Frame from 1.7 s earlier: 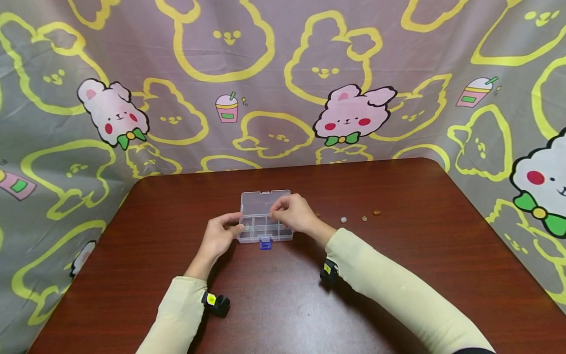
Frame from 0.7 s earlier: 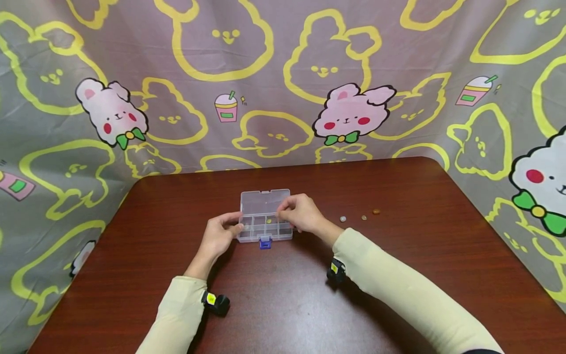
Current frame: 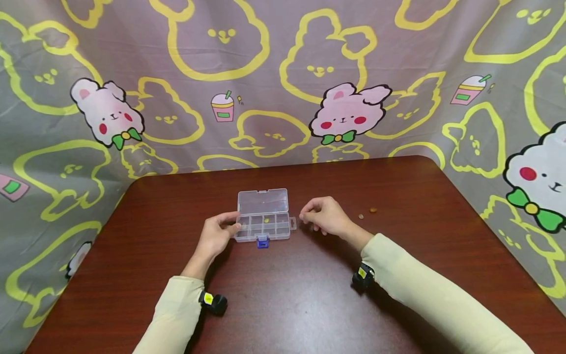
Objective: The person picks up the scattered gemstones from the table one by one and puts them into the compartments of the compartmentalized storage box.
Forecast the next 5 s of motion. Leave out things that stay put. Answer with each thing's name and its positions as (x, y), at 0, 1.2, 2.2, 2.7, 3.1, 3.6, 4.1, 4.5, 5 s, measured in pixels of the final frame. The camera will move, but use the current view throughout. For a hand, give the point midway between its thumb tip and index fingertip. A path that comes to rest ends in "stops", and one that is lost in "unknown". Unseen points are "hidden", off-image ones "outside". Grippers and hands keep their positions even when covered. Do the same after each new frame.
right hand: (302, 218) (344, 237) (342, 236) (342, 237) (342, 237) (342, 237) (343, 237) (341, 236) (333, 235)

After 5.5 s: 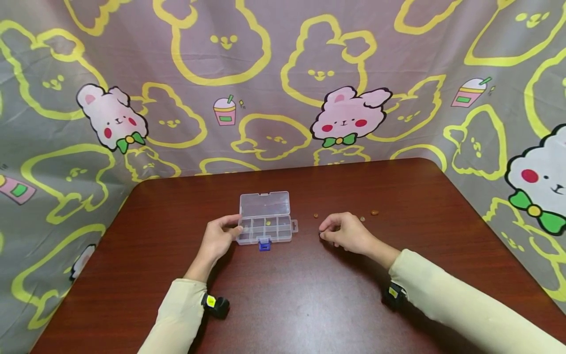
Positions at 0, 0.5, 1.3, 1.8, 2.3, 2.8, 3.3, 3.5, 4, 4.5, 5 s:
dark purple gemstone: (320, 232) (309, 228) (294, 218) (288, 216) (283, 217) stops
right hand: (322, 235) (310, 231) (294, 221) (287, 218) (283, 219) (288, 219) (304, 212) (310, 212) (316, 214) stops

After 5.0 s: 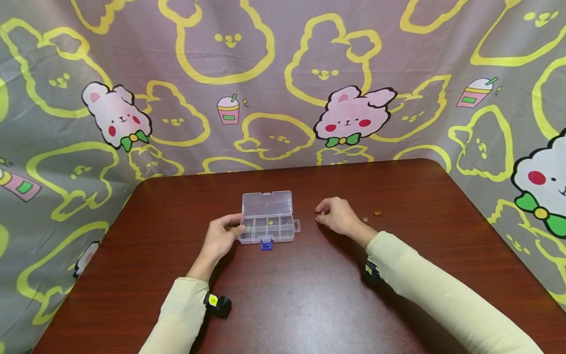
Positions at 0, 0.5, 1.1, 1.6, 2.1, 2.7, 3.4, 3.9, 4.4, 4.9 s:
small reddish-orange gemstone: (317, 214) (317, 214) (317, 215) (316, 215) (316, 217) (310, 222) (295, 225) (285, 226) (273, 227) (263, 229)
right hand: (317, 217) (317, 217) (317, 217) (317, 216) (316, 219) (310, 225) (296, 227) (285, 228) (274, 229) (262, 232)

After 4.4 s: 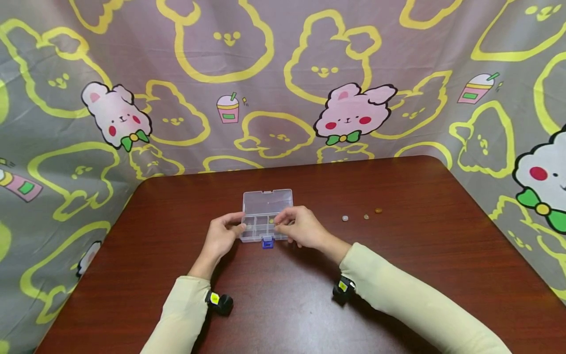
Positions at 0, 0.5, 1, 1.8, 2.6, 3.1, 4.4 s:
small reddish-orange gemstone: (274, 225) (264, 227) (253, 228) (246, 229) (244, 229) hidden hidden
right hand: (274, 228) (263, 230) (253, 230) (244, 231) (244, 231) (249, 231) (322, 230)

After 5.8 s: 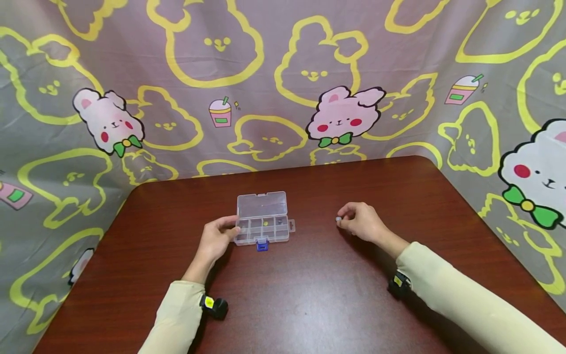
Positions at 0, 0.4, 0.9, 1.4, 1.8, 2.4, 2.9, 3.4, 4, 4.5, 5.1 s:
pale blue-white gemstone: (339, 218) (338, 218) (338, 218) (338, 219) (339, 219) (337, 218) (336, 219) (331, 221) (319, 224) (308, 226) (291, 228)
right hand: (339, 220) (338, 220) (338, 221) (338, 221) (338, 222) (337, 221) (336, 221) (330, 223) (318, 227) (306, 229) (289, 230)

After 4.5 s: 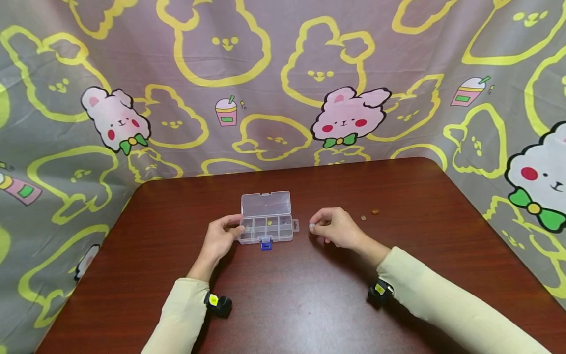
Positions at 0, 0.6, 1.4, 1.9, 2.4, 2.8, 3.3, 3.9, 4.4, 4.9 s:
pale blue-white gemstone: (312, 226) (295, 227) (279, 229) (269, 230) (260, 229) (259, 228) (258, 232) (257, 237) stops
right hand: (310, 229) (293, 229) (278, 232) (267, 233) (259, 232) (258, 230) (257, 230) (277, 227) (301, 226) (330, 226)

